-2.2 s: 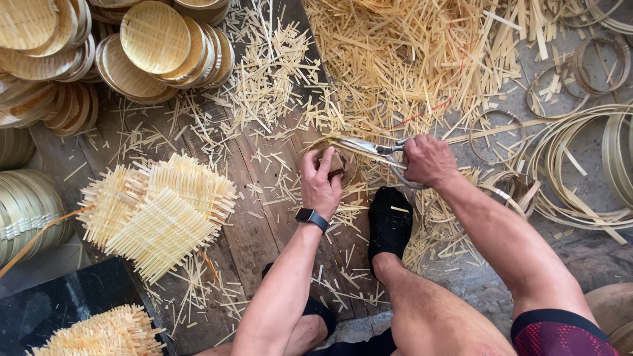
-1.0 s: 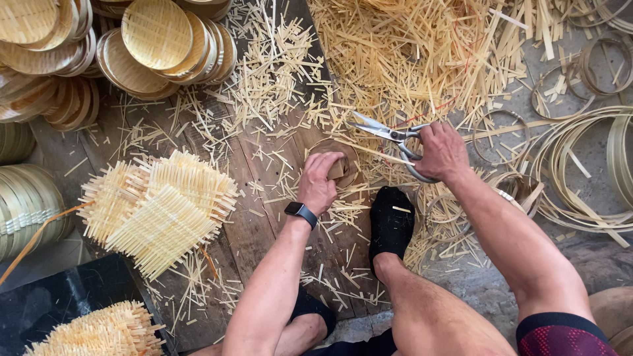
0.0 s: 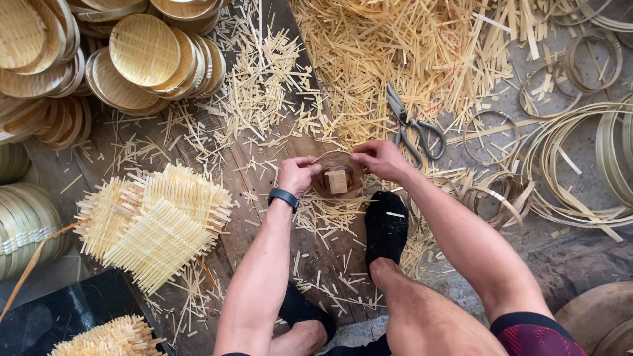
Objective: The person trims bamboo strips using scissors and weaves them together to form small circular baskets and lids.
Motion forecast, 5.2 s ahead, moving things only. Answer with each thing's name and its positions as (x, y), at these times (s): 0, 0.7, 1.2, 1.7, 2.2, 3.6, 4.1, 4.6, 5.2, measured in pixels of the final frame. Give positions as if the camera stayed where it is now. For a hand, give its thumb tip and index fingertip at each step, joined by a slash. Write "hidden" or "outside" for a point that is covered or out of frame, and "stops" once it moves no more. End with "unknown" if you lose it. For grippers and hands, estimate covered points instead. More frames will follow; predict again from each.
round wooden mold with block handle: (337, 178) (337, 178) (332, 179) (332, 192) (331, 194) (326, 192) (354, 178) (322, 185) (316, 181)
small round woven bamboo basket: (337, 176) (337, 176) (333, 179) (329, 182) (329, 183) (320, 175) (209, 106) (157, 54) (157, 54)
left hand: (319, 168)/(314, 159) (319, 167)/(315, 163) (321, 193)/(323, 188) (323, 200)/(320, 177) (319, 187)/(324, 174) (300, 177)/(309, 171) (148, 130)/(178, 111) (308, 184)/(317, 182) (182, 264)/(159, 238)
right hand: (354, 156)/(352, 155) (351, 156)/(354, 158) (352, 174)/(359, 176) (347, 182)/(335, 173) (336, 183)/(330, 173) (325, 184)/(333, 180) (371, 168)/(367, 179) (346, 169)/(332, 171) (334, 179)/(331, 172)

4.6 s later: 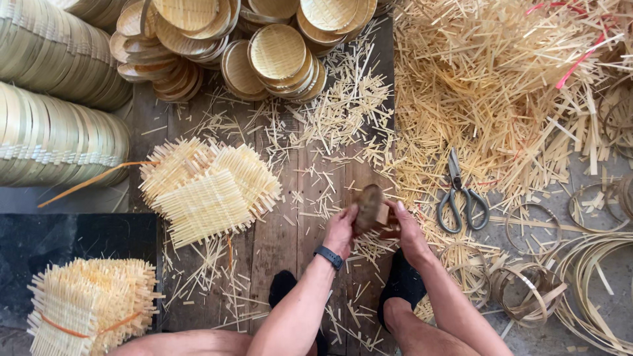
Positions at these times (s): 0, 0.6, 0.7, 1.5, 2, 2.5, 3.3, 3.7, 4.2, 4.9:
woven bamboo mat: (204, 208) (201, 211) (198, 209) (350, 207) (358, 208) (363, 203) (362, 198) (379, 205) stops
thin bamboo ring: (533, 229) (533, 229) (533, 229) (533, 229) (533, 229) (533, 229) (533, 229) (491, 235) (416, 245) (394, 246)
left hand: (355, 206)/(362, 208) (214, 231)/(208, 199) (215, 233)/(208, 209) (357, 248)/(370, 237) (335, 211)/(323, 198) (342, 203)/(335, 194) (345, 199)/(321, 181) (372, 188)/(368, 181) (410, 214)/(412, 233) (348, 187)/(358, 237)
right hand: (401, 205)/(384, 203) (382, 210)/(379, 204) (383, 212)/(380, 209) (393, 210)/(394, 212) (390, 213)/(401, 214) (395, 211)/(404, 211) (479, 211)/(493, 210) (484, 213)/(481, 222) (435, 243)/(440, 234) (372, 230)/(378, 230)

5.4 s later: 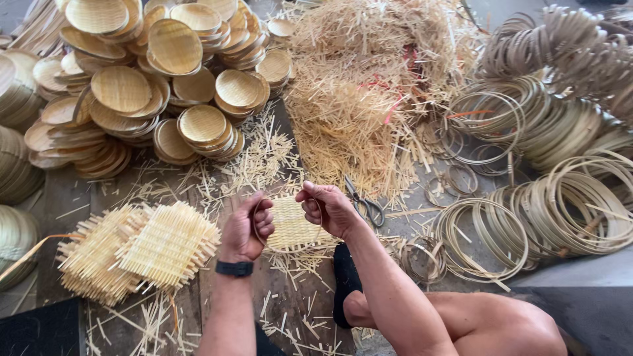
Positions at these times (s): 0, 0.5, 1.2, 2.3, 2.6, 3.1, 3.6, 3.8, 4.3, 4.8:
thin bamboo ring: (287, 218) (290, 216) (292, 218) (288, 226) (288, 226) (292, 228) (291, 228) (291, 224) (297, 225) (295, 230)
left hand: (256, 193)/(264, 205) (264, 198)/(262, 214) (264, 205)/(265, 219) (266, 224)/(263, 219) (268, 229)/(263, 225) (271, 222)/(267, 224) (270, 215)/(266, 217) (277, 200)/(276, 196) (294, 193)/(289, 202) (290, 196)/(282, 206)
right hand: (308, 183)/(302, 199) (303, 190)/(316, 203) (311, 192)/(317, 207) (305, 212)/(307, 208) (305, 211)/(309, 208) (308, 212)/(310, 211) (305, 212)/(308, 209) (303, 214)/(306, 225) (292, 234)/(291, 244) (302, 202)/(307, 209)

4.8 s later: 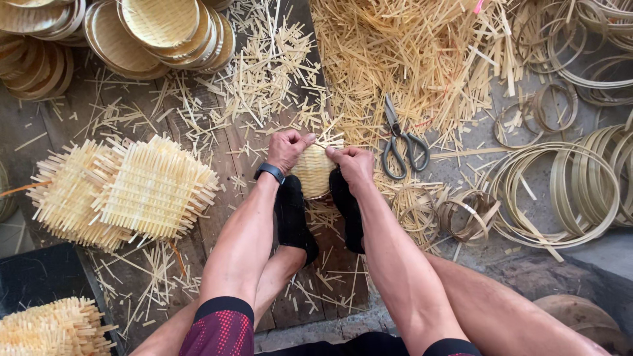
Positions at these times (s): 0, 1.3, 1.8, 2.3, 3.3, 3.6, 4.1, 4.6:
large metal scissors: (398, 135) (391, 153) (394, 188) (383, 186) (364, 170) (363, 169) (364, 167) (356, 169)
left hand: (313, 137)/(301, 150) (323, 181)/(309, 157) (320, 182)/(309, 166) (317, 189)/(311, 168) (324, 186)/(311, 166) (320, 186)/(307, 163) (309, 192)/(319, 170) (326, 192)/(318, 171)
right hand: (328, 151)/(334, 160) (390, 178)/(398, 169) (366, 202)/(368, 208) (378, 203)/(396, 204) (375, 181)/(392, 169) (384, 170)/(391, 169) (377, 174)/(393, 164) (371, 181)/(387, 164)

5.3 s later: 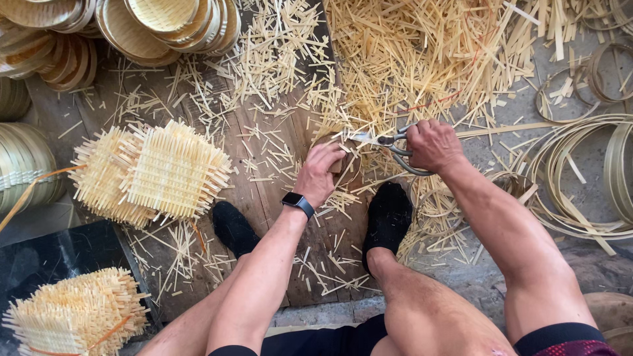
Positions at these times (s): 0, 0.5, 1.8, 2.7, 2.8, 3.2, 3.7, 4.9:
large metal scissors: (386, 141) (435, 109) (421, 114) (374, 146) (375, 145) (381, 144) (375, 144) (432, 104)
woven bamboo mat: (332, 158) (337, 158) (343, 167) (331, 157) (330, 158) (332, 158) (330, 161) (338, 165)
left hand: (324, 171)/(342, 153) (343, 162)/(332, 142) (358, 181)/(326, 159) (338, 168)/(325, 148) (337, 168)/(326, 147) (326, 173)/(334, 148) (337, 173)/(339, 148) (349, 178)/(344, 152)
right hand: (414, 140)/(421, 137) (434, 140)/(460, 121) (418, 114)/(435, 107) (380, 161)/(406, 141) (385, 158)/(406, 143) (391, 156)/(414, 138) (386, 158)/(408, 140) (435, 137)/(454, 121)

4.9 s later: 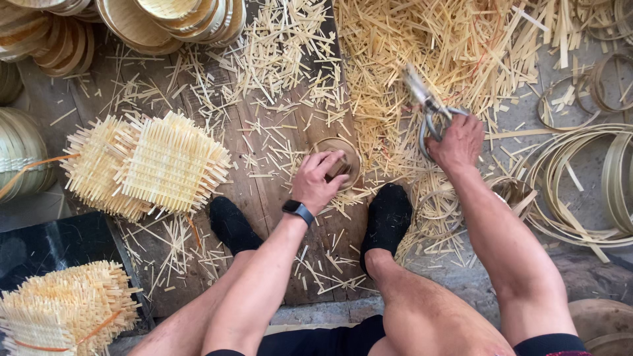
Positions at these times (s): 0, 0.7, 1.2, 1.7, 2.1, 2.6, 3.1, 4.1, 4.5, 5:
round wooden mold with block handle: (336, 164) (347, 164) (347, 164) (347, 164) (347, 160) (347, 163) (354, 168) hidden hidden hidden
woven bamboo mat: (335, 164) (350, 165) (348, 163) (349, 164) (349, 160) (344, 149) (295, 168) (137, 20) stops
left hand: (346, 178)/(341, 152) (327, 166)/(321, 156) (326, 161)/(321, 156) (327, 162)/(321, 156) (332, 162)/(325, 143) (330, 154)/(325, 136) (282, 133)/(283, 156) (149, 312)/(147, 298) (229, 336)/(226, 324) (244, 331)/(239, 320)
right hand: (432, 139)/(451, 122) (368, 154)/(369, 152) (366, 150)/(369, 152) (367, 148)/(368, 148) (366, 143)/(366, 141) (334, 172)/(355, 159) (365, 166)/(365, 161) (506, 250)/(503, 245) (541, 267)/(538, 260) (522, 263)/(519, 260)

